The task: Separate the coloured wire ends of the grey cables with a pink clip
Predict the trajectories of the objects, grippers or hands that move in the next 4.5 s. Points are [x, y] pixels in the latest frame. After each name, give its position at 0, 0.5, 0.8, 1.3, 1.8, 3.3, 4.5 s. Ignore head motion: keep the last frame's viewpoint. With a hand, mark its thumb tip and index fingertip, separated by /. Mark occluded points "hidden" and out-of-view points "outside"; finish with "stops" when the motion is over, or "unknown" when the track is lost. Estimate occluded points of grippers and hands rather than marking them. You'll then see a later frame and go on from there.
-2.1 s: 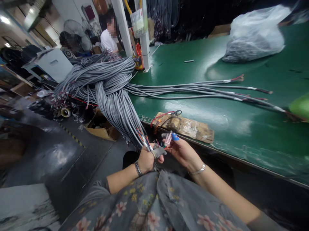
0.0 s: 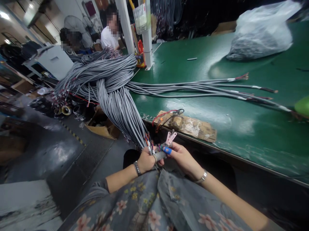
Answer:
left hand: [170, 153]/[163, 161] [168, 152]/[162, 160] [166, 151]/[161, 159] [164, 147]/[160, 155] [169, 146]/[165, 154] [169, 147]/[164, 154] [166, 148]/[163, 155]
right hand: [162, 148]/[163, 150] [162, 147]/[164, 150] [164, 148]/[164, 150] [167, 147]/[167, 151] [172, 132]/[163, 135] [175, 131]/[165, 136] [176, 132]/[167, 136]

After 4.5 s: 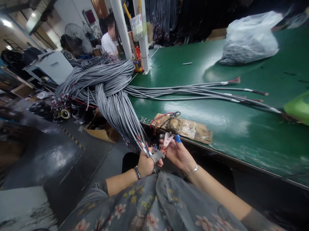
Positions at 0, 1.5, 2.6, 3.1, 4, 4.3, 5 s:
left hand: [163, 151]/[162, 158] [167, 150]/[164, 156] [163, 146]/[162, 152] [163, 146]/[161, 152] [160, 150]/[159, 155] [166, 153]/[161, 159] [163, 158]/[162, 155]
right hand: [173, 135]/[165, 139] [172, 137]/[168, 144] [171, 137]/[168, 142] unknown

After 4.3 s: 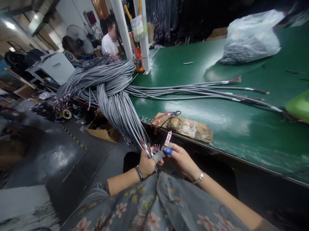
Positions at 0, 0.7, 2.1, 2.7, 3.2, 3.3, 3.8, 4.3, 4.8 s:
bunch of grey cable ends: [151, 153] [147, 155] [145, 156] [156, 153] [161, 161] [161, 163] [131, 164] [144, 157] [153, 156]
single grey cable: hidden hidden hidden hidden [166, 159] [169, 161] [174, 164] hidden hidden
left hand: [166, 152]/[161, 158] [164, 157]/[163, 154] [159, 157]/[158, 154] [173, 158]/[172, 153] [172, 169]/[172, 158] [172, 172]/[175, 161] [138, 162]/[143, 158] [157, 158]/[162, 153] [168, 158]/[162, 166]
right hand: [164, 149]/[166, 153] [167, 142]/[168, 147] [175, 138]/[170, 144] [177, 152]/[173, 150] [163, 165]/[163, 164] [167, 165]/[166, 164] [177, 164]/[175, 160] [164, 163]/[163, 166] [162, 153]/[164, 154]

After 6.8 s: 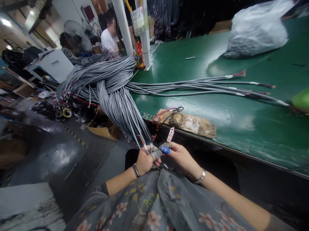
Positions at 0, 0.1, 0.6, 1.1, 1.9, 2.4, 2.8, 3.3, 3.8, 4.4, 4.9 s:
bunch of grey cable ends: [149, 150] [148, 149] [152, 145] [154, 143] [152, 144] [153, 145] [149, 145] [150, 144] [152, 143] [150, 145] [154, 149]
left hand: [163, 151]/[160, 157] [163, 150]/[159, 157] [168, 145]/[162, 153] [172, 145]/[164, 153] [168, 145]/[164, 151] [169, 146]/[164, 154] [166, 146]/[162, 153] [168, 146]/[162, 152] [171, 146]/[163, 151] [167, 147]/[161, 154] [172, 154]/[163, 158]
right hand: [161, 148]/[163, 151] [164, 149]/[164, 150] [172, 131]/[169, 140] [173, 129]/[166, 133] [174, 129]/[167, 133] [178, 128]/[166, 133] [174, 130]/[167, 134] [175, 129]/[172, 138] [175, 129]/[168, 132] [180, 132]/[168, 138] [163, 148]/[163, 150]

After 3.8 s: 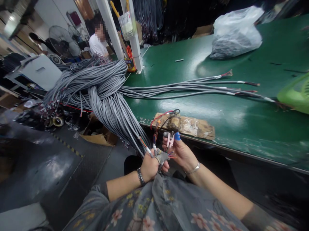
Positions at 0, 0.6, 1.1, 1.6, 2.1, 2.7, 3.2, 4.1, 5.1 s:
bunch of grey cable ends: [152, 151] [150, 153] [155, 156] [152, 154] [150, 153] [153, 151] [158, 160] [153, 159] [148, 155]
left hand: [172, 153]/[164, 159] [169, 154]/[163, 162] [174, 161]/[164, 166] [169, 154]/[165, 166] [170, 153]/[166, 162] [171, 150]/[167, 158] [177, 165]/[169, 170] [171, 160]/[167, 168] [164, 153]/[161, 161]
right hand: [174, 133]/[167, 137] [179, 137]/[167, 144] [164, 156]/[164, 157] [165, 153]/[167, 155] [175, 137]/[168, 145] [174, 133]/[165, 139] [165, 157]/[166, 158] [165, 157]/[167, 157] [166, 155]/[168, 158]

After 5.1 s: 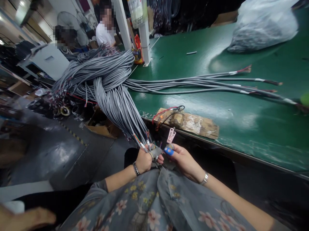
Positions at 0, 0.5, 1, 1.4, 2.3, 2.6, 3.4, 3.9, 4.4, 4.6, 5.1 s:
bunch of grey cable ends: [148, 148] [149, 149] [147, 148] [146, 147] [154, 144] [152, 148] [153, 146] [154, 152] [150, 149] [151, 146] [153, 146]
left hand: [163, 147]/[160, 154] [165, 150]/[161, 156] [162, 146]/[159, 154] [163, 146]/[158, 154] [172, 148]/[166, 153] [171, 151]/[165, 157] [170, 147]/[164, 153] [173, 152]/[165, 158] [168, 149]/[164, 156] [170, 146]/[165, 152] [171, 147]/[166, 152]
right hand: [165, 149]/[167, 153] [163, 149]/[164, 150] [163, 149]/[167, 151] [172, 143]/[170, 148] [174, 129]/[166, 135] [178, 127]/[166, 134] [176, 129]/[165, 134] [167, 148]/[168, 150] [172, 136]/[171, 141] [176, 130]/[166, 136] [177, 129]/[167, 137]

